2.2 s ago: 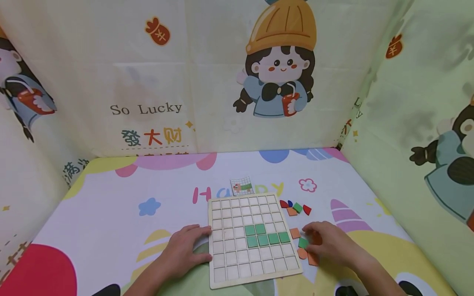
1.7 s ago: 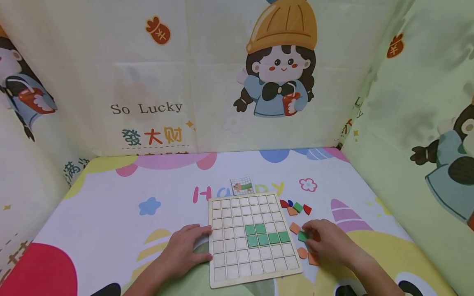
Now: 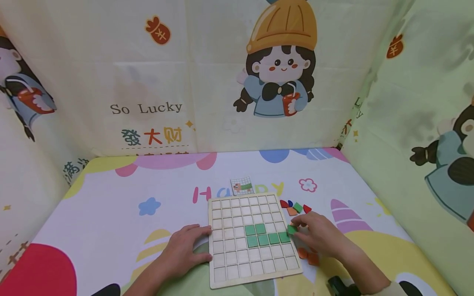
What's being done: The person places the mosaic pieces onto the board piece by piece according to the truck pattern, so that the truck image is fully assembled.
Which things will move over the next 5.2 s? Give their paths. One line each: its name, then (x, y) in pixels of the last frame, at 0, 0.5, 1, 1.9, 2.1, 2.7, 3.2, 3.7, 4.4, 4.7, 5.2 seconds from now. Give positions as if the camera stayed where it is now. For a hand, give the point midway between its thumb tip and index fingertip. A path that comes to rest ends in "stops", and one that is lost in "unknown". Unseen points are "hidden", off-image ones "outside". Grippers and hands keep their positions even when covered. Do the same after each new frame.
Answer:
green square tile: (292, 230) (285, 227) (278, 226) (271, 227) stops
right hand: (294, 233) (286, 229) (279, 228) (272, 228) (271, 229) (272, 228) (271, 228) (280, 222) (298, 213) stops

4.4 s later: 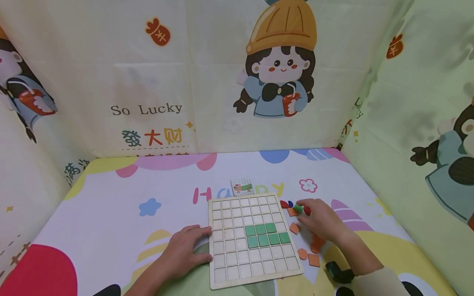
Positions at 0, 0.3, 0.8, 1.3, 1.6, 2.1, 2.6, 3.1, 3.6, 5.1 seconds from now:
green square tile: (298, 209) (298, 209) (299, 208) (299, 209) (299, 209) (299, 210) (297, 211) (294, 212) (290, 216) (285, 223)
right hand: (298, 214) (299, 211) (299, 211) (298, 212) (298, 212) (298, 213) (297, 213) (294, 216) (290, 219) (286, 226)

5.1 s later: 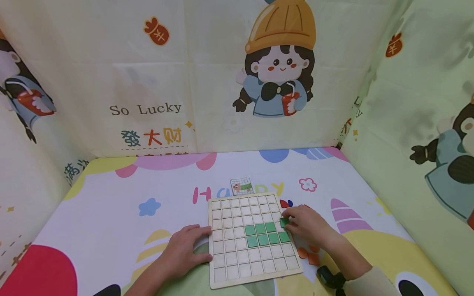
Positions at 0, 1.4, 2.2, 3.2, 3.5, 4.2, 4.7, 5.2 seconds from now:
right hand: (285, 225) (281, 230) (280, 229) (282, 228) (284, 226) (292, 227) (293, 228) (294, 230)

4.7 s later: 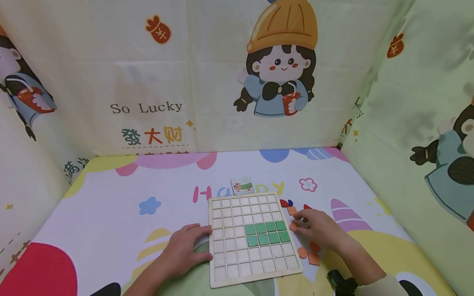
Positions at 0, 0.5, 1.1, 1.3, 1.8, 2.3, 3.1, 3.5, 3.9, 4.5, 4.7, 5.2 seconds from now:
orange square tile: (294, 226) (294, 226) (295, 225) (295, 224) (292, 223) (282, 225) (263, 232) (255, 237) (251, 241) (248, 243) (247, 244) (244, 246)
right hand: (294, 228) (294, 230) (295, 230) (295, 229) (292, 227) (283, 229) (262, 236) (255, 241) (250, 244) (247, 249) (247, 249) (242, 251)

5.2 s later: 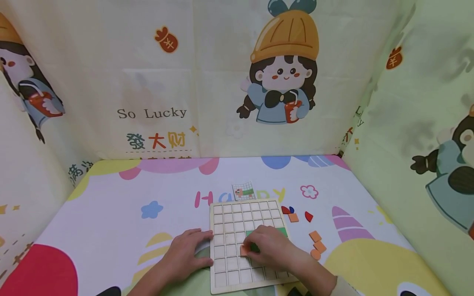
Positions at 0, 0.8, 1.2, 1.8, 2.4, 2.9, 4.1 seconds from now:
right hand: (243, 256) (241, 256) (241, 255) (241, 252) (240, 254) (242, 250) (297, 246)

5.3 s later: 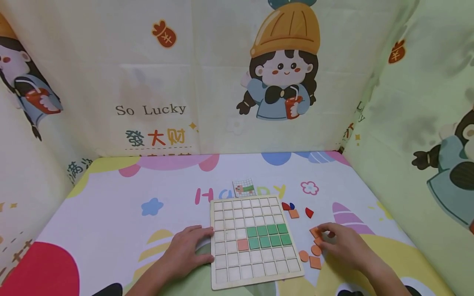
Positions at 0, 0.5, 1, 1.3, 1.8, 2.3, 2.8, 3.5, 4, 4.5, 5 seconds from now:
orange square tile: (319, 243) (319, 243) (319, 241) (319, 241) (318, 240) (313, 239) (291, 238) (259, 240) (243, 243) (236, 244) (231, 246)
right hand: (319, 240) (320, 242) (319, 246) (320, 246) (320, 244) (312, 241) (291, 241) (258, 242) (242, 244) (235, 246) (229, 247)

